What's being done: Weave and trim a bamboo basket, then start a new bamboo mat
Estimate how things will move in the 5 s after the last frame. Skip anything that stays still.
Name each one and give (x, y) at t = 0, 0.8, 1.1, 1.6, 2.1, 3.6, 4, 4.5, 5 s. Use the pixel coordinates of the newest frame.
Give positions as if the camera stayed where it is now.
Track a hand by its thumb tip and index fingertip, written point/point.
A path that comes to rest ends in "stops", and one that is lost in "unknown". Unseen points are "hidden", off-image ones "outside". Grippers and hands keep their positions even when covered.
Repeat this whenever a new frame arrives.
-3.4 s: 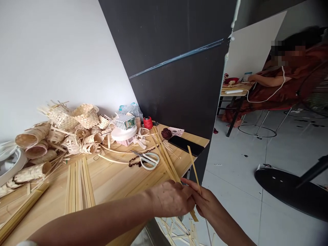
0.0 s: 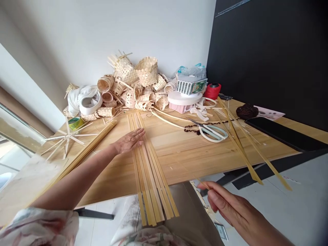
single long bamboo strip: (210, 191) hidden hidden (239, 224) (231, 229) hidden (234, 221) (236, 217) hidden

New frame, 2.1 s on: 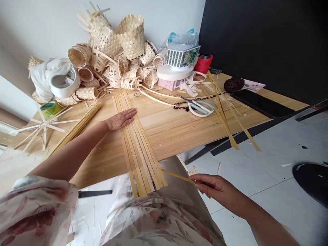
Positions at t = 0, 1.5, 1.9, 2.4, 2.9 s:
single long bamboo strip: (210, 187) hidden (214, 182) (216, 178) hidden

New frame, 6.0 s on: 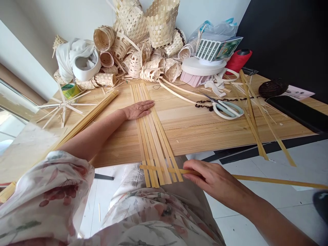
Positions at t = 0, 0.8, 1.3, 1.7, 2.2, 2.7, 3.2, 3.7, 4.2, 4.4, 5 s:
single long bamboo strip: (220, 176) (203, 145) (196, 140) (194, 139) (194, 139) (194, 139) (194, 139) (195, 138) (174, 122) stops
few loose bamboo strips: (252, 120) (252, 120) (252, 120) (252, 120) (266, 109) (275, 99) (270, 101) stops
right hand: (187, 172)/(184, 175) (171, 150)/(165, 152) (163, 142)/(156, 140) (233, 135)/(228, 137) (268, 144)/(272, 140) (268, 118)/(262, 118) (225, 112)/(223, 115) (191, 136)/(191, 141) (166, 124)/(167, 124) (180, 109)/(178, 109) (193, 97)/(190, 92)

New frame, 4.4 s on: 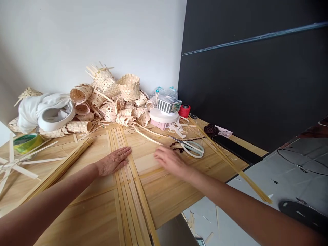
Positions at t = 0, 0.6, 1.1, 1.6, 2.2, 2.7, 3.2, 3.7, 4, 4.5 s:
single long bamboo strip: (154, 171) (154, 171) (154, 170) (150, 165) (145, 161) (142, 156) (142, 153) (147, 150) (149, 148) (143, 154)
right hand: (157, 158)/(154, 158) (165, 144)/(161, 139) (146, 176)/(147, 177) (137, 164)/(139, 165) (137, 160)/(136, 163) (135, 158)/(133, 158) (134, 155)/(133, 154) (153, 142)/(150, 144) (168, 136)/(162, 136) (144, 156)/(141, 153)

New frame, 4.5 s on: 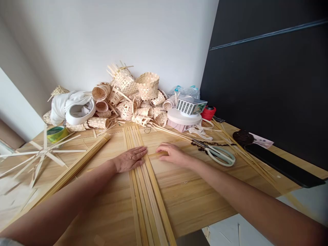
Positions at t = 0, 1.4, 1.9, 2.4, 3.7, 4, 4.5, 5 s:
single long bamboo strip: (161, 155) (155, 156) (135, 158) (135, 158) (158, 152) (153, 152) stops
tied bundle of bamboo strips: (69, 174) (69, 174) outside (51, 179) stops
right hand: (161, 157)/(157, 153) (151, 155)/(153, 156) (97, 158)/(85, 153) (110, 147)/(105, 145) (149, 153)/(146, 146) (135, 149)/(129, 148) (126, 145)/(120, 145) (126, 145)/(120, 143)

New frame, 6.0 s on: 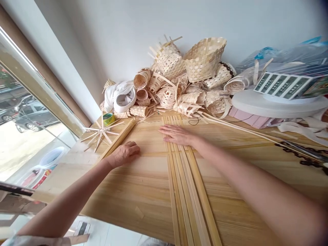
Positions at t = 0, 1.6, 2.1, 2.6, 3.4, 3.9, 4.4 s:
single long bamboo strip: (187, 146) (178, 143) (178, 144) (178, 144) (177, 145) (179, 148) (179, 148)
left hand: (141, 155)/(139, 154) (150, 149)/(155, 146) unknown

